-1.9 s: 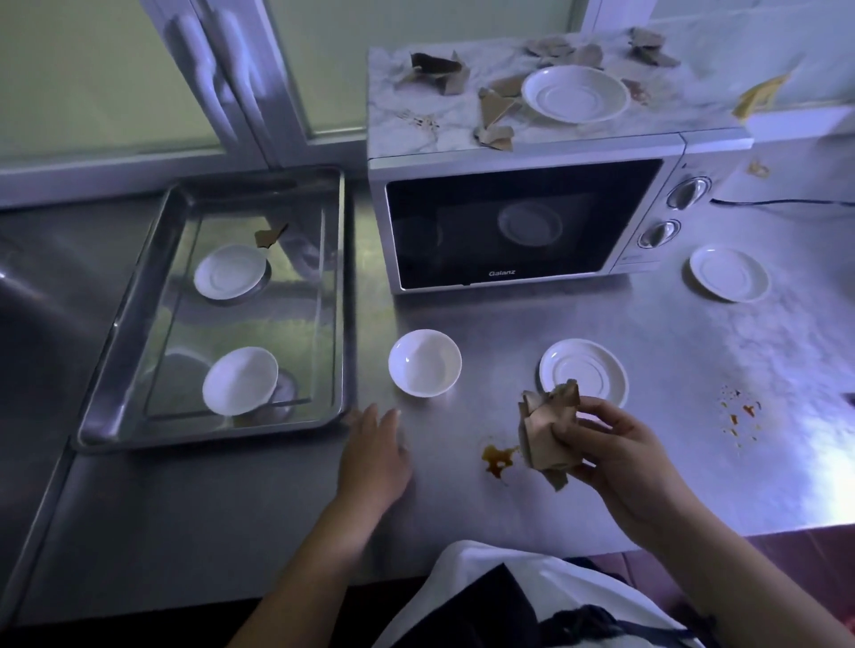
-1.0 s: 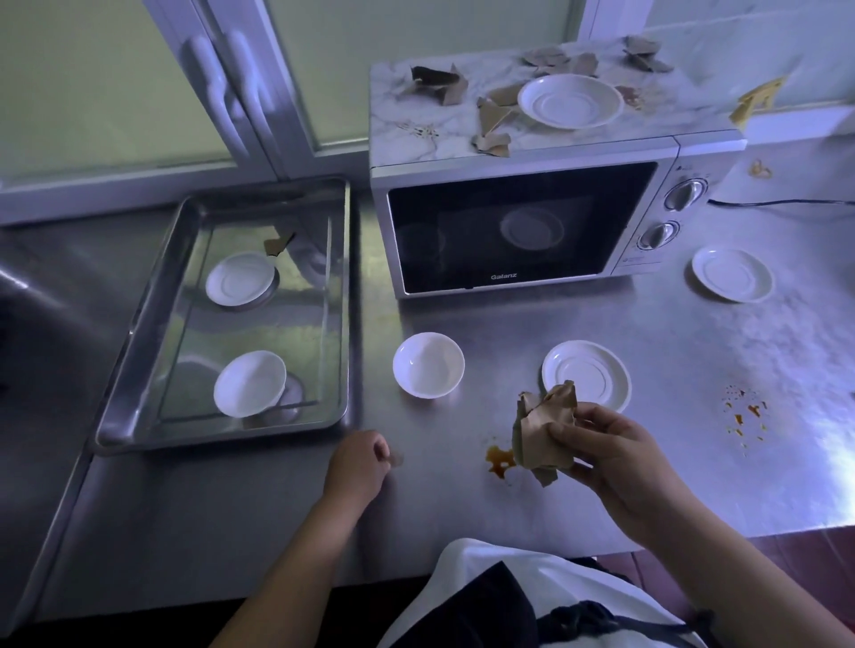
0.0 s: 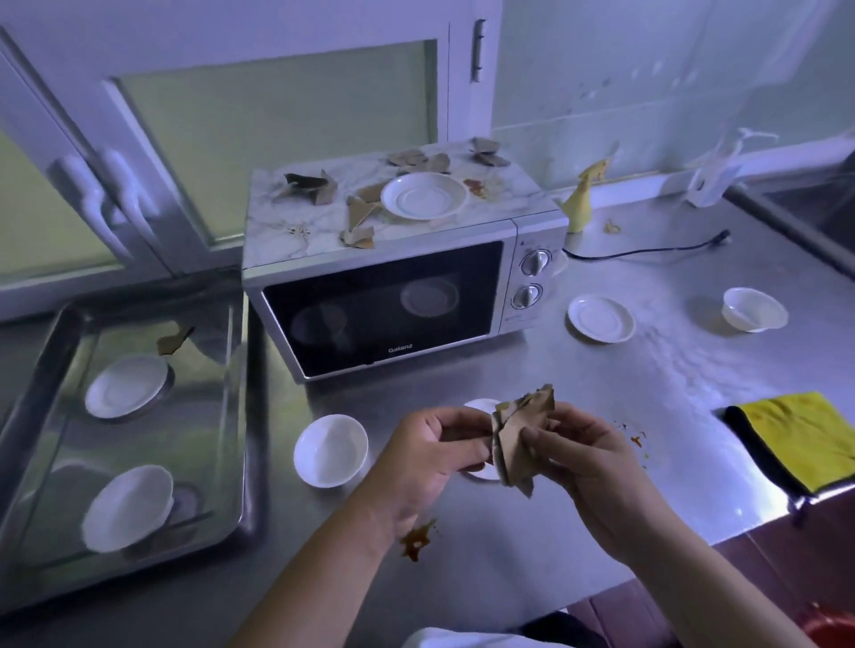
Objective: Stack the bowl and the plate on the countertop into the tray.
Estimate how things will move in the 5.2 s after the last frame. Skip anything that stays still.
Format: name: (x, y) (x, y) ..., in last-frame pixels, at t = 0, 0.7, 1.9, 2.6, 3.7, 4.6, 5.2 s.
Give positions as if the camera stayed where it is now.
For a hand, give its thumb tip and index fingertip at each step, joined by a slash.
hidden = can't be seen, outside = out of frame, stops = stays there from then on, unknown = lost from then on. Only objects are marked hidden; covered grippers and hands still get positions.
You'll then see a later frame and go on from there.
bunch of brown cardboard scraps: (521, 436) (585, 342) (495, 335) (520, 336) (512, 330) (549, 331) (584, 383)
torn cardboard piece: (358, 238) (359, 231) (471, 295) hidden hidden hidden hidden
triangular cardboard piece: (359, 212) (359, 212) (359, 212) (359, 212) (545, 270) hidden hidden
dark folded cardboard scrap: (310, 186) (310, 186) (310, 186) (310, 186) (310, 186) (316, 189) (343, 185)
left hand: (503, 451)/(510, 432) (388, 235)/(374, 213) (480, 297)/(476, 278) (427, 264)/(420, 234) (560, 279)/(552, 264) (357, 199)/(347, 181) (308, 182)/(311, 182)
right hand: (527, 434)/(510, 420) (635, 303)/(616, 298) (577, 293)/(560, 287) (605, 298)/(584, 286) (613, 291)/(578, 284) (566, 301)/(549, 288) (586, 355)/(572, 332)

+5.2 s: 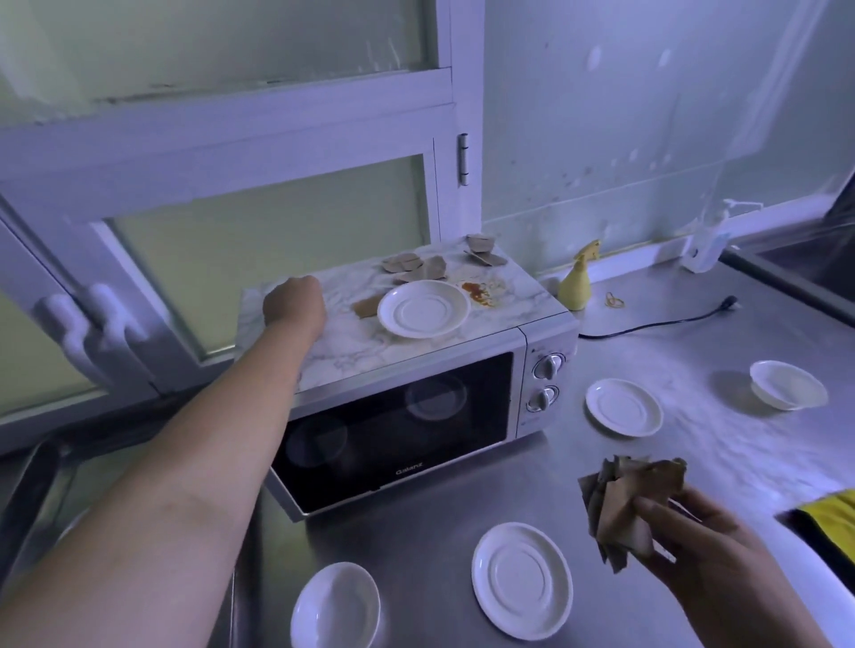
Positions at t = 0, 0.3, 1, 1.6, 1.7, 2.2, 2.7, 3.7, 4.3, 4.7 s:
bunch of brown cardboard scraps: (625, 505) (635, 507) outside outside outside outside outside outside hidden hidden
left hand: (301, 302)/(304, 301) (342, 292)/(345, 277) outside outside outside outside outside outside outside outside
right hand: (640, 518)/(613, 476) (669, 522)/(633, 482) outside outside outside outside outside outside outside outside

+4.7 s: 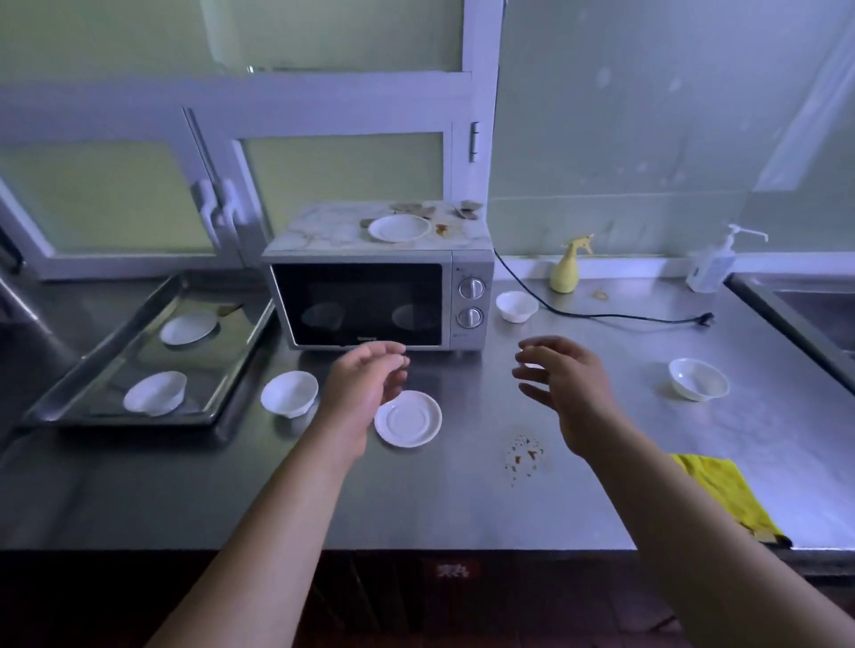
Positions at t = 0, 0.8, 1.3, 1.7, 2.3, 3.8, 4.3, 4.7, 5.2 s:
bunch of curled cardboard scraps: (469, 210) (469, 210) (464, 203) (444, 190) (380, 246) (417, 222) (463, 213) (462, 207) (431, 188)
flat brown cardboard strip: hidden (370, 224) (370, 224) (370, 224) (370, 224) (370, 224) (372, 222) (369, 204) (434, 179)
left hand: (396, 362)/(404, 354) (381, 258)/(356, 253) (369, 265)/(351, 241) (372, 239)/(375, 224) (331, 234)/(351, 235) (383, 210)/(386, 218) (368, 222)/(371, 216) (362, 206)/(360, 206) (426, 191)/(431, 182)
right hand: (525, 357)/(519, 350) (465, 219)/(473, 210) (473, 208)/(469, 211) (457, 188)/(454, 184) (387, 245)/(390, 247) (429, 233)/(425, 224) (472, 219)/(469, 215) (469, 212)/(468, 211) (436, 189)/(438, 186)

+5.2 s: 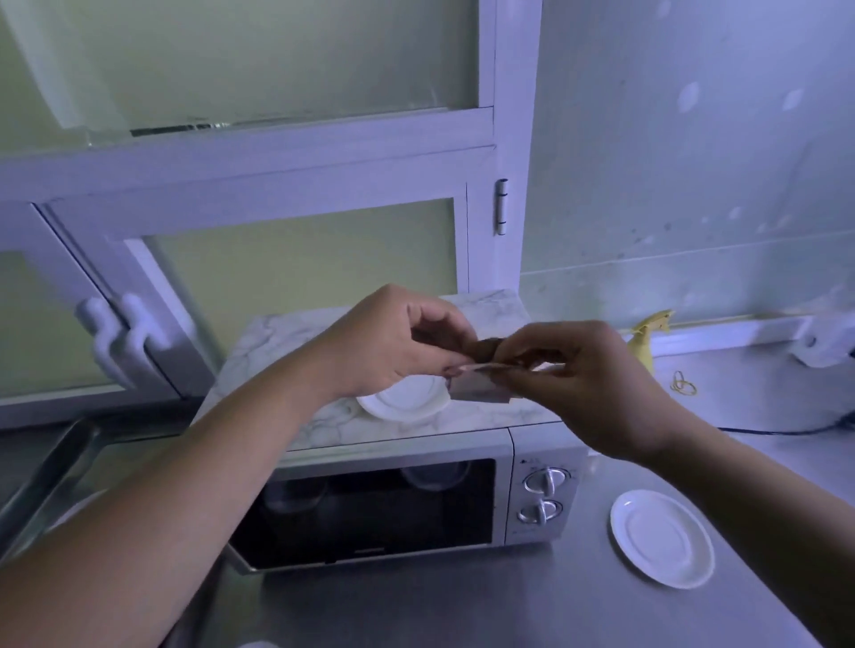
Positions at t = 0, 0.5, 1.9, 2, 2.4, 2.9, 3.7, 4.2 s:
bunch of curled cardboard scraps: (481, 378) (553, 392) (419, 582) outside outside outside (234, 610) outside
pointed brown cardboard scrap: (155, 475) (155, 475) (155, 475) (155, 475) (155, 475) (155, 475) (163, 467) (140, 467)
left hand: (466, 372)/(475, 354) (434, 313)/(418, 301) (405, 579)/(416, 544) outside/(398, 624) outside outside (169, 456)/(158, 470) (131, 482)/(134, 475)
right hand: (491, 374)/(496, 375) (570, 394)/(559, 380) (450, 577)/(443, 574) outside outside outside (221, 615)/(239, 587) outside

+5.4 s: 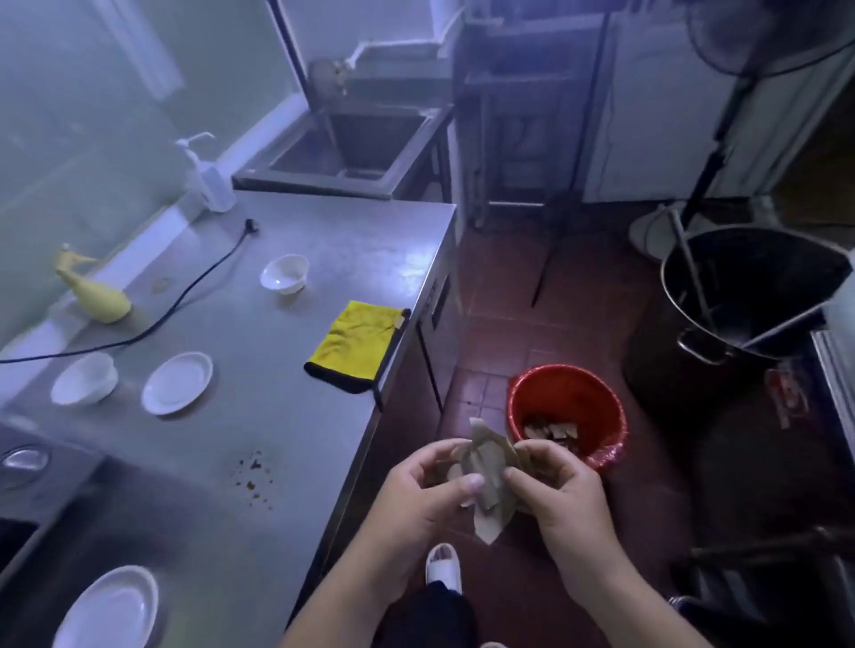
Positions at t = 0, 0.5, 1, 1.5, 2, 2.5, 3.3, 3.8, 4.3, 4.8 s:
bunch of curled cardboard scraps: (488, 477) (546, 376) (555, 396) (563, 418) (558, 417) (558, 417) hidden hidden hidden hidden
left hand: (482, 482)/(478, 451) (535, 378)/(543, 363) (548, 391)/(554, 383) (548, 416)/(546, 412) (547, 401)/(545, 395) (512, 329)/(515, 323) (373, 477)/(370, 462) (279, 487)/(277, 474) (246, 396)/(244, 387) (243, 364)/(241, 357)
right hand: (502, 477)/(502, 463) (558, 381)/(549, 361) (561, 406)/(558, 397) (565, 423)/(569, 429) (574, 396)/(579, 396) (545, 306)/(543, 303) (402, 405)/(396, 407) (331, 407)/(326, 408) (317, 305)/(317, 290) (287, 295)/(254, 271)

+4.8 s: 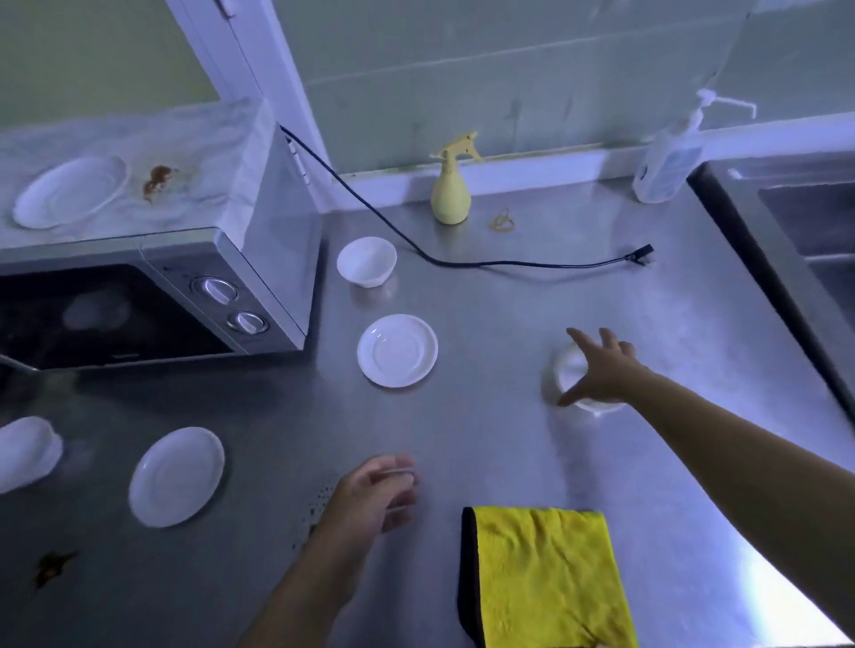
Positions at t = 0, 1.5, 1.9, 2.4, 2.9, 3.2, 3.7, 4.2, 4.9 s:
small white bowl: (588, 378) outside outside (26, 451) outside outside outside outside outside
small white bowl: (24, 453) (24, 453) (24, 453) (23, 458) outside outside outside outside outside
left hand: (406, 479)/(415, 467) outside outside outside outside outside outside outside outside
right hand: (557, 407)/(570, 330) outside outside outside/(15, 420) outside outside outside outside outside

